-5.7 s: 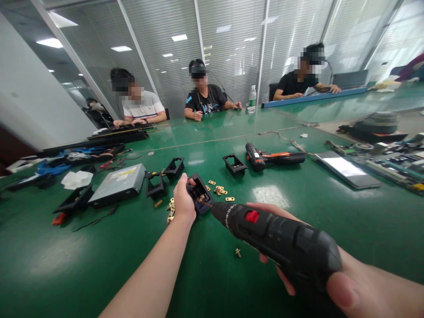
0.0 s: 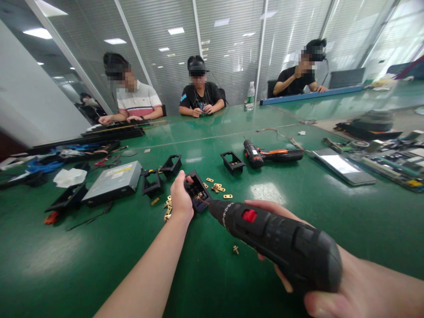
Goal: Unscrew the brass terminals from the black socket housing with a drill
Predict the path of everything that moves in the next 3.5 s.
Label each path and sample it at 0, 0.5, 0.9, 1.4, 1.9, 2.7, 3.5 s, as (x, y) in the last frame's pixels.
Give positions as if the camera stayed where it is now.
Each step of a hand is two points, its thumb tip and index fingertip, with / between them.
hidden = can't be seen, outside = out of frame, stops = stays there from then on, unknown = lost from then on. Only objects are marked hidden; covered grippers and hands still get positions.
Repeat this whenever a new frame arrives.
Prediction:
right hand: outside/(237, 207) outside/(241, 207) (278, 307)/(239, 208) (258, 276)/(240, 209) (274, 275)/(243, 208) (275, 274)/(243, 210) (271, 275)/(240, 206)

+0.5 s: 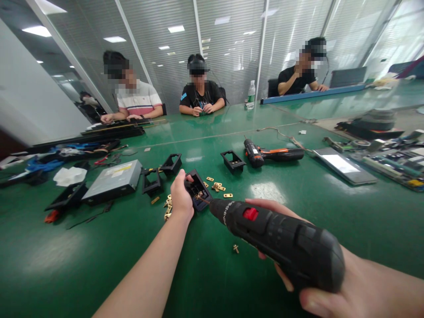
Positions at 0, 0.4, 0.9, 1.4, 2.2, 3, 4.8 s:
right hand: outside/(241, 206) (279, 307)/(239, 207) (258, 275)/(241, 209) (274, 274)/(243, 207) (275, 273)/(244, 209) (272, 274)/(240, 205) (266, 274)/(236, 206)

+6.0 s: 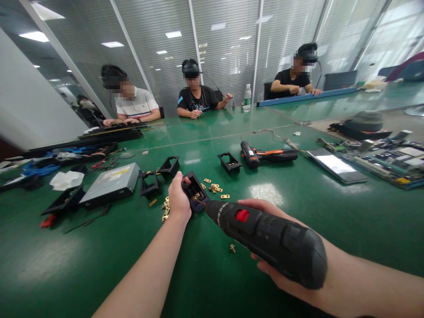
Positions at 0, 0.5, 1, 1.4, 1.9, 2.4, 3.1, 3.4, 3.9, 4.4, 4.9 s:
right hand: (266, 277)/(233, 208) (254, 274)/(231, 207) (252, 269)/(234, 206) (254, 266)/(234, 208) (269, 275)/(235, 209) (261, 266)/(241, 233) (262, 268)/(268, 268) (262, 268)/(267, 268) (261, 268)/(263, 268) (262, 268)/(273, 270) (262, 274)/(267, 269)

